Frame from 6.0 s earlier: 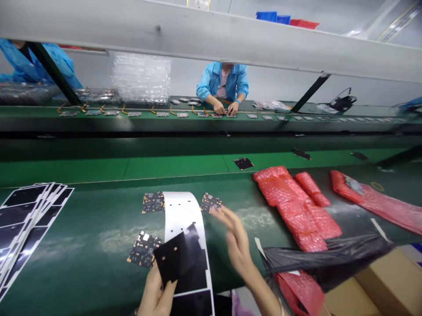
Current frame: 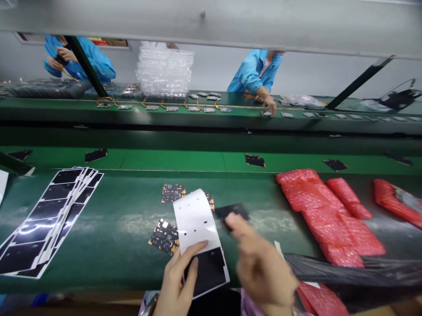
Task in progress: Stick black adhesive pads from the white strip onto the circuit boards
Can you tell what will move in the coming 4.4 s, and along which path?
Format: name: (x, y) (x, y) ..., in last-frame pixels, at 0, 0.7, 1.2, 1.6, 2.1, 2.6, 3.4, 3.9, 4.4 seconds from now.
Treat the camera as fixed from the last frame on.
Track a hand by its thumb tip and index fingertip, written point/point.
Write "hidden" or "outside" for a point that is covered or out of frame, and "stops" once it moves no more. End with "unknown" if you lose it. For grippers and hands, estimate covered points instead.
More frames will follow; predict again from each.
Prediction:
white backing strip with black pads: (200, 241) (186, 229) (163, 223) (150, 224) (148, 223) (149, 224) (146, 225) (145, 225) (142, 226)
black adhesive pad: (231, 214) (202, 250) (224, 234) (222, 248) (221, 250) (220, 238) stops
black adhesive pad: (208, 270) (188, 253) (175, 243) (167, 241) (164, 243) (164, 245) (162, 246) (161, 247) (158, 247)
left hand: (194, 261)/(200, 244) (178, 262)/(192, 245) (163, 252)/(173, 231) (155, 246)/(160, 229) (152, 244)/(155, 231) (152, 247)/(155, 230) unknown
right hand: (234, 238)/(224, 222) (227, 250)/(219, 237) (228, 241)/(233, 249) (225, 256)/(238, 271) (227, 254)/(238, 265) (227, 242)/(236, 253) (226, 244)/(235, 255) (226, 244)/(234, 254) (224, 245)/(233, 245)

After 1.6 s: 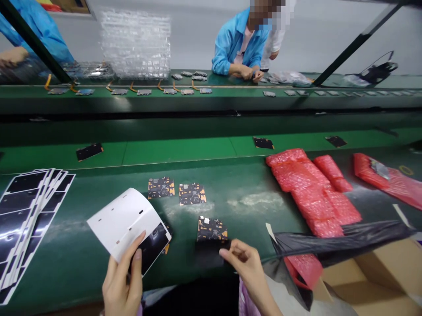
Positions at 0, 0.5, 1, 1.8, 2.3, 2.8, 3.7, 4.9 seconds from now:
white backing strip with black pads: (130, 230) (129, 228) (130, 230) (128, 230) (127, 230) (123, 233) (152, 246) (188, 228)
black adhesive pad: (212, 253) (212, 254) (211, 239) (210, 238) (210, 238) (208, 238) (274, 146) (274, 146)
black adhesive pad: (153, 246) (151, 247) (151, 250) (149, 250) (148, 251) (144, 252) (165, 274) (203, 234)
black circuit board: (212, 231) (212, 231) (212, 231) (212, 231) (212, 231) (206, 235) (274, 145) (274, 145)
black circuit board: (192, 194) (192, 194) (192, 194) (192, 194) (192, 194) (192, 194) (191, 197) (206, 205)
right hand: (218, 249)/(232, 261) (219, 246)/(232, 253) (219, 233)/(229, 241) (219, 235)/(229, 243) (218, 235)/(227, 243) (217, 236)/(226, 234) (187, 220)/(180, 202) (211, 267)/(199, 257)

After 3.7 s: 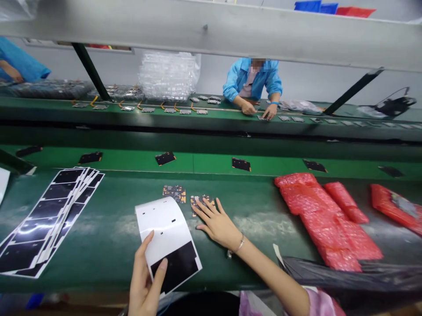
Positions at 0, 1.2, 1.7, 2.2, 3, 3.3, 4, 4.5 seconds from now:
white backing strip with black pads: (167, 241) (200, 229) (197, 231) (191, 234) (190, 231) (184, 229) (163, 235) (163, 234)
black adhesive pad: (177, 267) (213, 236) (209, 237) (201, 239) (203, 239) (201, 241) (215, 216) (215, 216)
black circuit board: (202, 205) (215, 213) stops
left hand: (163, 253)/(149, 232) (204, 262)/(215, 262) (205, 261)/(212, 270) (198, 255)/(200, 246) (189, 263)/(190, 248) (183, 262)/(186, 245) (165, 251)/(164, 233) (166, 251)/(164, 232)
right hand: (196, 228)/(191, 209) (219, 264)/(209, 256) (216, 260)/(207, 254) (211, 263)/(203, 261) (217, 257)/(211, 245) (213, 232)/(223, 240) (221, 213)/(227, 219) (221, 215)/(227, 220)

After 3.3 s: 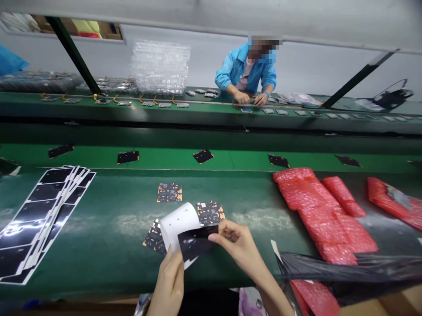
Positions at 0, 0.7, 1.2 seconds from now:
white backing strip with black pads: (180, 228) (157, 236) (157, 236)
black adhesive pad: (198, 241) (212, 214) (212, 214)
left hand: (180, 262)/(183, 245) (159, 254)/(158, 235) (160, 254)/(158, 234)
right hand: (210, 232)/(220, 239) (218, 211)/(224, 217) (218, 213)/(224, 217)

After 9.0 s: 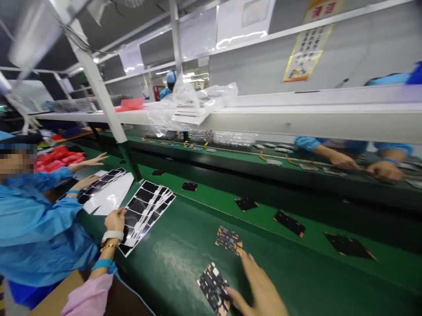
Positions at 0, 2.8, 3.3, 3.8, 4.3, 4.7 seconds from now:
white backing strip with black pads: (136, 213) outside (214, 291) (194, 274) (194, 279) (194, 279)
black adhesive pad: hidden (226, 299) (241, 261) (252, 261) stops
black adhesive pad: hidden outside (215, 297) (194, 270) stops
black circuit board: (214, 288) outside stops
left hand: (128, 210)/(125, 209) outside/(213, 297) (206, 283)/(211, 270) (189, 264)/(188, 252) (188, 267)/(188, 253) (188, 268)/(188, 252)
right hand: (219, 284)/(229, 247) outside/(244, 278) (248, 262)/(259, 280) (257, 258)/(268, 275) stops

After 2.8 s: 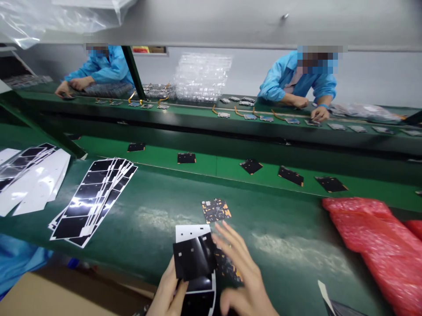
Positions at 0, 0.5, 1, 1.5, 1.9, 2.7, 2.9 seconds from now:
white backing strip with black pads: (195, 268) (184, 248) (165, 239) (165, 243) stops
black adhesive pad: (194, 257) (208, 215) (216, 210) stops
black adhesive pad: (198, 284) (186, 252) (164, 236) stops
left hand: (183, 276)/(184, 254) (176, 246)/(180, 230) (157, 234)/(156, 222) stops
right hand: (206, 280)/(210, 234) (214, 215)/(223, 224) (221, 207)/(229, 215) (221, 207)/(230, 216) (222, 208)/(229, 216) (217, 207)/(228, 215) (223, 212)/(232, 210)

